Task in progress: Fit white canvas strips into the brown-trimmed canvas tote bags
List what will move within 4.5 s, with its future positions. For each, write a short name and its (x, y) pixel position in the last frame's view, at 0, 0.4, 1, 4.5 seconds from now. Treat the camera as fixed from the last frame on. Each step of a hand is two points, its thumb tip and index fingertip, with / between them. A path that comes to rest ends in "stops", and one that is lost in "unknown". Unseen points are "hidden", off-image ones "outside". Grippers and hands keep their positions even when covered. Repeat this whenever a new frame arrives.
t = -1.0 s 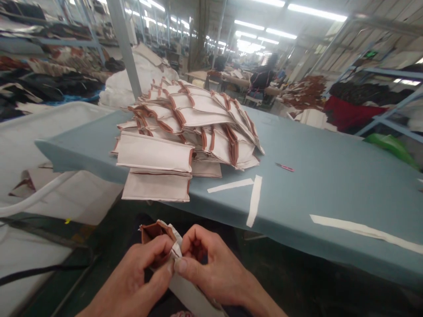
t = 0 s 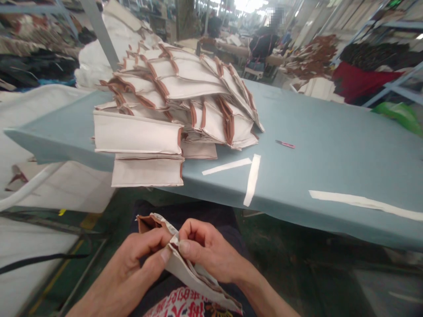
brown-trimmed canvas tote bag: (184, 268) (185, 270) (171, 263) (205, 252)
left hand: (173, 247)/(172, 271) (185, 243)/(163, 266) (175, 237)/(176, 256) (200, 230)/(195, 259)
right hand: (175, 247)/(184, 247) (173, 246)/(187, 252) (172, 247)/(182, 246) (210, 187)/(213, 182)

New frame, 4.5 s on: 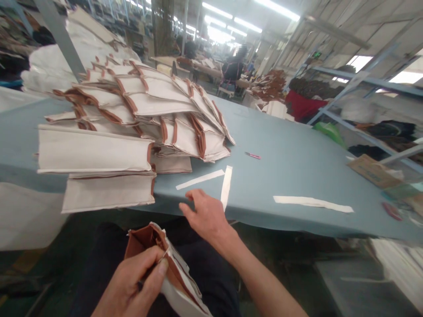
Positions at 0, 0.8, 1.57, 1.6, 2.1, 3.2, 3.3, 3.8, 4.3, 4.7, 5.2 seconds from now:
brown-trimmed canvas tote bag: (172, 280) (158, 286) (157, 289) (158, 289) (157, 288) (164, 297) (163, 297) (159, 298) (165, 293) (164, 294) (158, 299)
white canvas strip: (200, 180) (197, 175) (163, 230) (164, 231) (164, 240) (154, 249) (152, 249) (149, 251) (161, 239) (163, 238) (165, 239)
left hand: (167, 256)/(161, 291) (148, 259)/(144, 293) (161, 243)/(162, 236) (161, 242)/(162, 236) (156, 240)/(157, 254) (168, 252)/(166, 268) (167, 251)/(167, 266) (163, 253)/(165, 265) (172, 256)/(166, 272) (170, 256)/(167, 273) (164, 276)/(157, 282)
right hand: (183, 204)/(186, 198) (200, 174)/(201, 176) (193, 204)/(186, 222) (192, 206)/(185, 224) (192, 213)/(175, 225) (154, 245)/(160, 251) (151, 248)/(159, 251) (146, 251)/(153, 256) (160, 235)/(170, 243) (163, 232)/(171, 242) (166, 234)/(172, 243)

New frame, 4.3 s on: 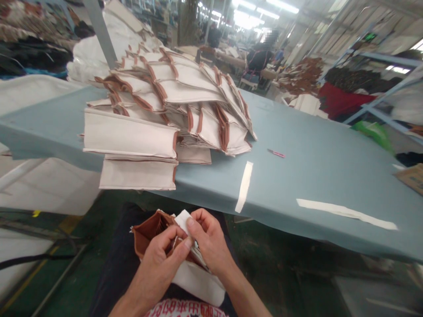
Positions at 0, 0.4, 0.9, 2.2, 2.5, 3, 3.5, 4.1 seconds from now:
brown-trimmed canvas tote bag: (187, 271) (187, 272) (182, 275) (175, 272) (175, 273) (177, 277) (176, 274) (175, 273)
white canvas strip: (185, 222) (187, 221) (189, 222) (179, 229) stops
left hand: (194, 239)/(188, 252) (193, 239)/(189, 253) (188, 256)/(180, 259) (189, 246)/(181, 265) (189, 248)/(183, 267) (189, 252)/(185, 265) (189, 245)/(181, 259) (188, 247)/(181, 259)
right hand: (185, 217)/(191, 227) (187, 216)/(192, 226) (190, 218)/(193, 227) (182, 229)/(182, 240) (180, 229)/(181, 240) stops

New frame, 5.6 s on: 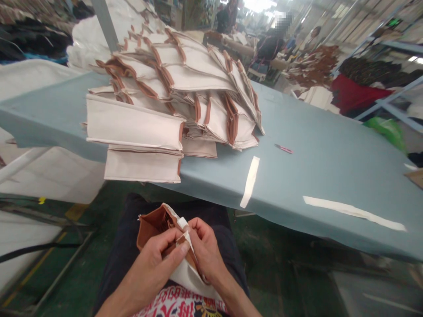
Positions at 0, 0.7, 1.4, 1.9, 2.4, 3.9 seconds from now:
brown-trimmed canvas tote bag: (182, 267) (179, 270) (171, 266) (145, 271) hidden (129, 272)
white canvas strip: (183, 225) (191, 230) (185, 219) (166, 203) (146, 216) (152, 251)
left hand: (193, 244)/(187, 256) (179, 249)/(181, 265) (169, 240)/(170, 255) (147, 236)/(148, 256) unknown
right hand: (184, 224)/(186, 236) (196, 225)/(195, 235) (186, 212)/(186, 215) (163, 208)/(156, 207) (127, 225)/(128, 234) (152, 254)/(147, 237)

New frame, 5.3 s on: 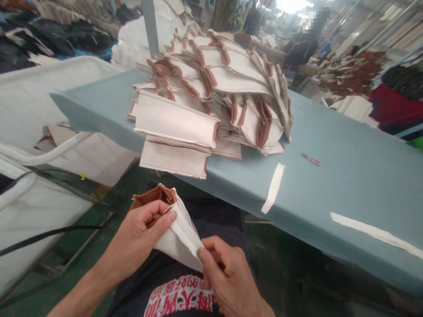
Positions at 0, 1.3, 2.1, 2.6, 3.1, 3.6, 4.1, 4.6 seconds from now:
brown-trimmed canvas tote bag: (172, 240) (189, 252) (184, 259) (184, 260) (185, 258) stops
white canvas strip: (188, 237) (206, 256) (203, 269) (204, 270) (207, 270) (205, 267) (204, 266) (207, 264)
left hand: (179, 212)/(169, 229) (199, 229)/(187, 247) (193, 238)/(183, 252) (196, 244)/(184, 254) (201, 241)/(187, 251) (199, 236)/(186, 249) (197, 233)/(188, 243) (202, 234)/(192, 240)
right hand: (197, 249)/(192, 262) (199, 227)/(204, 237) (178, 253)/(178, 220) (171, 253)/(191, 234) (181, 243)/(199, 235) (188, 232)/(198, 235) (185, 222)/(193, 233) (187, 221)/(197, 233)

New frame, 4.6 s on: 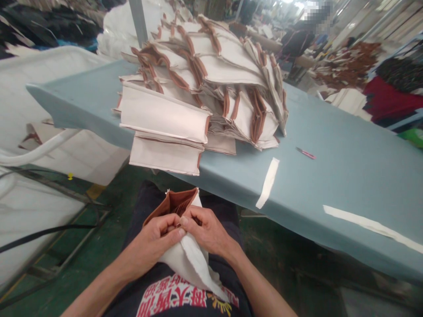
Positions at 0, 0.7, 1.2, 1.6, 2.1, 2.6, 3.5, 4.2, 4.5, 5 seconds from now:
brown-trimmed canvas tote bag: (178, 255) (182, 266) (181, 268) (182, 268) (180, 267) (181, 264) (187, 279) (198, 264) (201, 268) (195, 271)
white canvas strip: (198, 262) (199, 290) (189, 286) (179, 286) (184, 283) (185, 280) (181, 300) (204, 287) (207, 293) (204, 296)
left hand: (193, 233)/(184, 238) (188, 248)/(177, 264) (182, 241)/(163, 253) (176, 247)/(158, 259) (175, 233)/(173, 249) (167, 230)/(180, 235) (164, 249)/(187, 247) unknown
right hand: (178, 219)/(189, 231) (170, 260)/(181, 219) (163, 253)/(198, 241) (175, 249)/(199, 249) (182, 240)/(203, 244) (182, 234)/(199, 239) (174, 264)/(196, 259) (201, 242)/(210, 256) (206, 254)/(216, 268) (201, 259)/(203, 271)

